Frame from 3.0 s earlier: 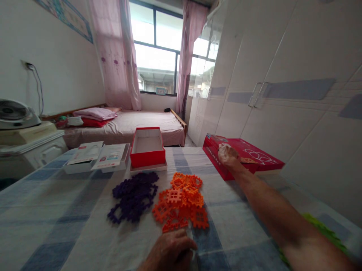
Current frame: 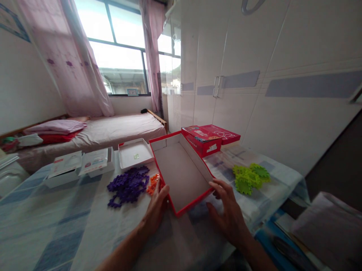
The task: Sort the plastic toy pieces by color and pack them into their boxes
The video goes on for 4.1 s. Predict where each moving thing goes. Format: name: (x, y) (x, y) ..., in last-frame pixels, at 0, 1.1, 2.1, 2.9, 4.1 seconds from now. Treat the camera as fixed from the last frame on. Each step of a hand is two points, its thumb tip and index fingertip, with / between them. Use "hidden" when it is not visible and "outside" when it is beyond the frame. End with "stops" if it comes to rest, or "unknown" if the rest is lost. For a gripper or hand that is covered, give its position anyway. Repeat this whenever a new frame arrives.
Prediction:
red open cardboard box: (182, 171) (185, 176) hidden (186, 175) (187, 177)
large bunch of green toy pieces: (248, 178) (234, 177) (177, 177) (175, 180) (175, 182)
small bunch of green toy pieces: (244, 187) (244, 187) hidden (233, 182) (190, 195)
right hand: (212, 202)/(211, 185) (223, 169)/(226, 163) (180, 148)/(181, 140) (227, 183)/(232, 176) (218, 161)/(224, 159)

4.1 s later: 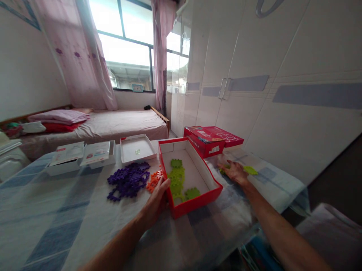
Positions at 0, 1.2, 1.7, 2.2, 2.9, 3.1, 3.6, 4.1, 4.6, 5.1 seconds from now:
red open cardboard box: (188, 176) (190, 176) (188, 175) (191, 175) (191, 176) (192, 175) (191, 175) (192, 175) (189, 174) (229, 156)
large bunch of green toy pieces: (176, 180) (178, 180) (176, 180) (177, 179) (177, 179) (177, 179) (178, 179) (179, 180) (178, 179) (222, 164)
small bunch of green toy pieces: (227, 169) (236, 149) (182, 170) (185, 172) (186, 172) (186, 172) hidden hidden hidden hidden
bunch of green toy pieces: (234, 175) (234, 175) (234, 175) (229, 177) (232, 163) (232, 149) (185, 179) (185, 179) (184, 181) (242, 169)
single green toy piece: (251, 170) (251, 170) (251, 170) (251, 170) (251, 170) (251, 170) (248, 164) (230, 155) hidden hidden
right hand: (220, 163)/(227, 161) (225, 148)/(234, 145) (225, 169)/(224, 163) (229, 181)/(225, 173) (238, 159)/(232, 160) (227, 145)/(220, 146) (240, 160)/(244, 156) (229, 156)/(229, 153) (198, 206)/(193, 188) (242, 195)/(252, 189)

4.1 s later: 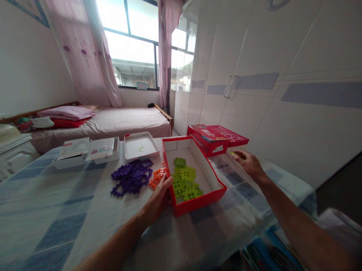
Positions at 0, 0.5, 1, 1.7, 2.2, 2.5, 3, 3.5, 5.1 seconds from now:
red open cardboard box: (194, 174) (192, 173) (230, 156) (272, 168) (267, 167) (265, 167) (260, 168) stops
teal and red box lid with white inside: (140, 147) (140, 147) (140, 147) (140, 147) (140, 147) (140, 147) (140, 147) (139, 147) (280, 154)
large bunch of green toy pieces: (180, 178) (180, 177) (225, 164) hidden hidden hidden hidden hidden hidden
bunch of green toy pieces: (188, 178) (187, 179) (233, 170) hidden hidden hidden hidden hidden hidden
left hand: (172, 179)/(176, 172) (172, 179)/(177, 173) (174, 180)/(174, 175) (175, 181)/(173, 177) (176, 182)/(174, 177) (175, 181)/(175, 176) (183, 192)/(184, 188) (182, 196)/(184, 196) (184, 194)/(185, 191)
right hand: (232, 155)/(232, 153) (199, 205)/(195, 187) (245, 196)/(255, 190) (289, 187)/(300, 187) (284, 184)/(285, 181) unknown

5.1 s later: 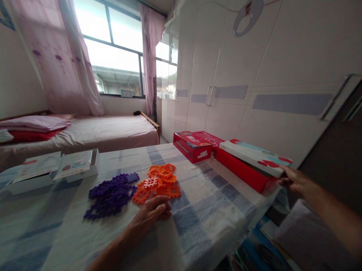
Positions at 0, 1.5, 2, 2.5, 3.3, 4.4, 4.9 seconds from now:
teal and red box lid with white inside: (255, 156) hidden (249, 162) stops
white plastic tray box: (81, 170) (81, 170) (81, 170) (81, 170) (91, 164) (185, 175) (220, 174)
white printed card lid: (75, 164) (75, 164) (75, 164) (75, 164) (83, 158) (162, 173) (113, 191)
left hand: (169, 205)/(171, 201) (170, 206)/(171, 202) (170, 207)/(171, 201) (122, 173)/(124, 164) (82, 169)/(88, 171) (148, 195)/(162, 185) unknown

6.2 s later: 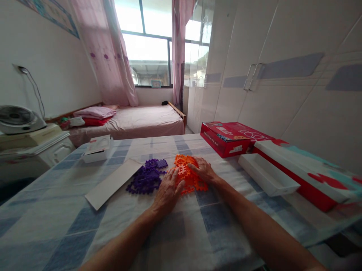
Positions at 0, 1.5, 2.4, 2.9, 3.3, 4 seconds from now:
bunch of orange toy pieces: (191, 169) (203, 162) (239, 167) (264, 171) stops
large bunch of orange toy pieces: (183, 176) (183, 176) (183, 176) (182, 176) (186, 183) (181, 181)
left hand: (182, 182)/(178, 170) (179, 183)/(182, 174) (175, 181)/(173, 172) (172, 182)/(174, 172) (177, 182)/(181, 174) (178, 180)/(179, 169)
right hand: (188, 165)/(191, 157) (203, 157)/(203, 154) (240, 153)/(239, 148) (171, 162)/(171, 157) (185, 183)/(184, 166) (182, 193)/(178, 174)

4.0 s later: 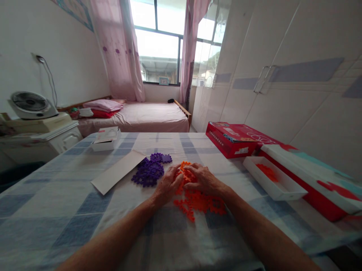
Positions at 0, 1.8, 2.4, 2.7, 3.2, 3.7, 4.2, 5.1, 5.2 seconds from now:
large bunch of orange toy pieces: (186, 175) (271, 173) (273, 178) (272, 178) (278, 182) stops
orange square toy piece: hidden (259, 173) (248, 180) (248, 180) (245, 176) (246, 169) (275, 163) hidden hidden
left hand: (183, 174)/(184, 164) (173, 165)/(179, 165) (173, 166)/(179, 166) (174, 165)/(180, 166) stops
right hand: (185, 188)/(183, 170) (270, 168)/(268, 164) (275, 180)/(273, 183) (274, 172)/(267, 171) (247, 179)/(241, 172) (252, 170)/(246, 163) (277, 162)/(273, 158) (203, 189)/(201, 166) (203, 188)/(201, 164)

